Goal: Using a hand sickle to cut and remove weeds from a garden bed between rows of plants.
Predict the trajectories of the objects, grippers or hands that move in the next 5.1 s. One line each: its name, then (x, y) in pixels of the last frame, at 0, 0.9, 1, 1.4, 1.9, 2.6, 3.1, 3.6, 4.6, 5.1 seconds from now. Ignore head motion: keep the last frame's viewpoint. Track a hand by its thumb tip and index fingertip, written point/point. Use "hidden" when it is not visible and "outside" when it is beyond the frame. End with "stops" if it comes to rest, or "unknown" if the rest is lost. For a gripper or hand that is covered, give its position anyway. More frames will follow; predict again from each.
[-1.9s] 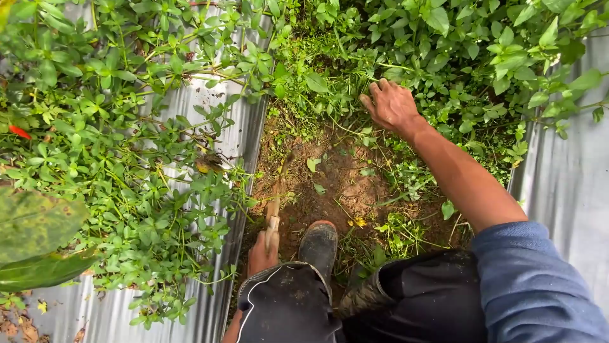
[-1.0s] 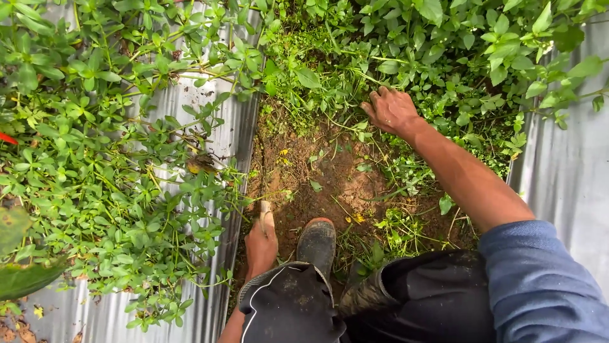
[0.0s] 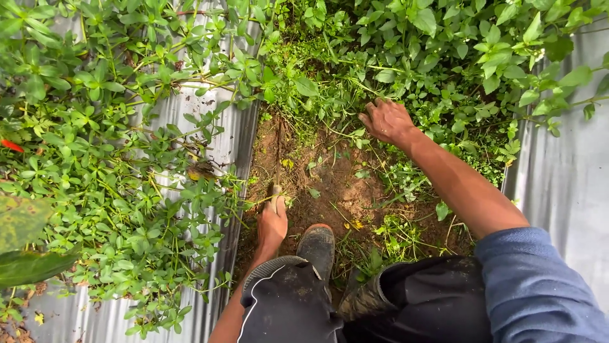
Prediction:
hand sickle with wooden handle: (277, 181) (284, 171) (286, 177) (271, 203) (262, 205) (267, 176) (275, 200) (268, 174) (254, 159) (265, 142)
clump of cut green weeds: hidden hidden hidden hidden hidden hidden hidden hidden (315, 73) (298, 65)
left hand: (280, 199)/(280, 211) (290, 190)/(288, 200) (285, 198)/(286, 207) (276, 228)/(266, 225) (268, 223)/(258, 221) (274, 187)/(275, 200) (279, 214)/(278, 227) (273, 190)/(279, 197) (267, 179)/(256, 180) (276, 155)/(267, 160)
right hand: (360, 115)/(370, 111) (362, 118)/(373, 115) (361, 117)/(372, 113) (363, 121)/(371, 117) (357, 120)/(364, 115) (356, 121)/(366, 117) (363, 124)/(372, 121) (358, 128)/(365, 125) (288, 100)/(278, 78) (289, 82)/(293, 81)

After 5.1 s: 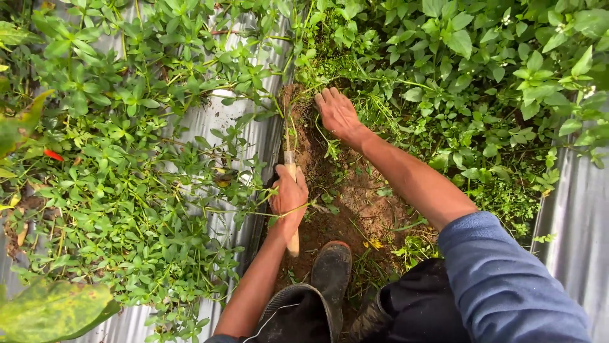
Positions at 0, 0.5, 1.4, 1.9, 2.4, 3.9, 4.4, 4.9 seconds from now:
hand sickle with wooden handle: (289, 158) (299, 173) (294, 156) (292, 166) (292, 179) (301, 184) (287, 187) (290, 259)
clump of cut green weeds: (328, 84) (348, 111) (340, 91) (354, 103) (350, 108) (371, 127) (364, 131) (378, 111)
left hand: (299, 172)/(290, 176) (307, 196)/(301, 197) (308, 173)/(300, 175) (301, 185)/(296, 185) (301, 199)/(294, 200) (308, 200)/(303, 205) (296, 205)/(294, 205) (295, 279)/(284, 279)
right hand: (318, 100)/(321, 98) (373, 125)/(369, 118) (320, 110)/(320, 112) (338, 131)/(340, 126) (319, 129)/(316, 132) (358, 158)/(352, 158) (322, 176)/(320, 166) (354, 122)/(360, 132)

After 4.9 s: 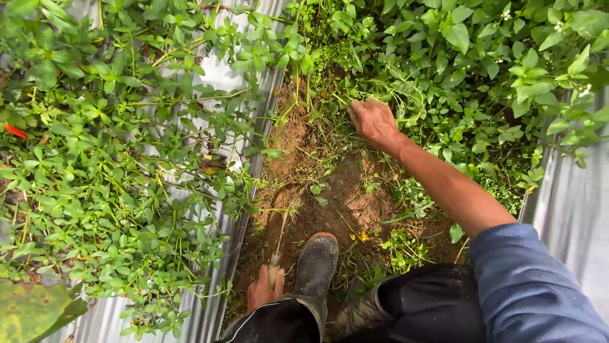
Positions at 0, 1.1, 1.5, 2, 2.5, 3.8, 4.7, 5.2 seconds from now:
hand sickle with wooden handle: (278, 250) (285, 192) (304, 154) (297, 193) (290, 214) (267, 227) (308, 192) (306, 155)
clump of cut green weeds: (373, 99) (368, 109) (378, 114) stops
left hand: (282, 270)/(271, 269) (288, 219)/(282, 213) (306, 167)/(307, 176) (302, 212)/(299, 224) (292, 235)/(290, 241) (277, 248)/(263, 241) (307, 196)/(312, 219) (310, 176)/(300, 171)
right hand: (348, 110)/(354, 120) (324, 151)/(330, 100) (354, 136)/(348, 132) (360, 142)/(355, 140) (362, 146)/(355, 138) (331, 133)/(321, 128) (356, 144)/(357, 140) (365, 146)/(367, 149)

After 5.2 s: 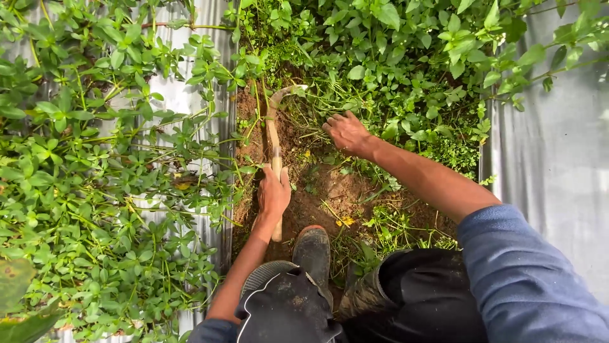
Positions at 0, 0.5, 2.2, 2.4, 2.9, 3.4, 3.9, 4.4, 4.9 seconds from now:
hand sickle with wooden handle: (276, 154) (273, 169) (278, 198) (275, 177) (271, 188) (271, 226) (265, 188) stops
left hand: (284, 173)/(274, 171) (278, 191)/(272, 191) (286, 216)/(277, 221) (284, 195)/(278, 199) (280, 209)/(270, 211) (279, 228)/(270, 227) (272, 207)/(262, 204) (283, 207)/(273, 207) (279, 206)/(270, 207)
right hand: (330, 133)/(332, 137) (359, 175)/(354, 172) (345, 144)/(349, 151) (340, 160)/(348, 161) (343, 146)/(346, 154) (365, 105)/(360, 109) (348, 164)/(351, 167) (322, 193)/(333, 192) (335, 168)/(313, 161)

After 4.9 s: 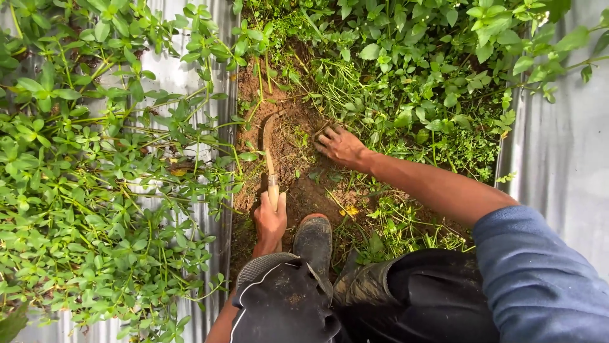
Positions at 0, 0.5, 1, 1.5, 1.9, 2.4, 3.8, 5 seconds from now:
hand sickle with wooden handle: (272, 175) (281, 173) (292, 182) (297, 195) (280, 180) (277, 174) (303, 190) (313, 181)
left hand: (282, 194)/(273, 194) (291, 191)/(284, 194) (299, 204)/(289, 206) (299, 212)/(290, 214) (286, 198)/(280, 201) (290, 198)/(284, 202) (301, 209)/(293, 208) (307, 197)/(299, 197)
right hand: (343, 155)/(320, 147) (350, 195)/(361, 190) (358, 194)/(367, 194) (356, 194)/(368, 191) (355, 194)/(365, 190) (358, 186)/(365, 187) (372, 183)/(374, 180) (395, 216)/(400, 212)

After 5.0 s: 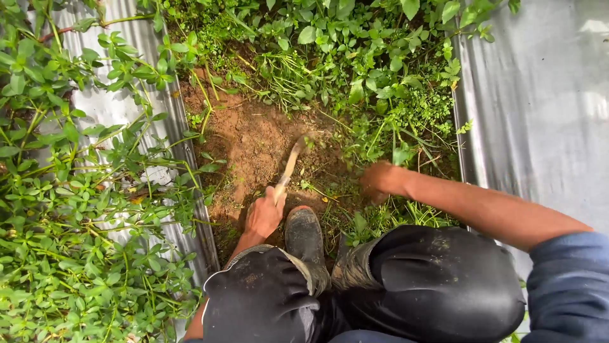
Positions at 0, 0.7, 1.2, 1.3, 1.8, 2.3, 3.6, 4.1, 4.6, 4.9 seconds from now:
hand sickle with wooden handle: (284, 179) (268, 183) (278, 164) (275, 161) (270, 146) (295, 152) (307, 149) (286, 124) (313, 136) (297, 124)
left hand: (280, 196)/(274, 198) (274, 200)/(264, 195) (278, 178)/(270, 182) (275, 174)/(269, 179) (280, 165)/(273, 168) (292, 167)/(281, 170) (301, 162)/(293, 163) (296, 144)/(291, 146) (310, 155)/(307, 154) (301, 147)/(295, 151)
right hand: (372, 194)/(377, 189) (360, 199)/(369, 182) (375, 221)/(383, 209) (372, 218)/(388, 213) (427, 137)/(433, 135) (508, 73)/(532, 67) (494, 82)/(524, 69) (493, 82)/(524, 68) (493, 80)/(524, 66) (494, 76)/(527, 65)

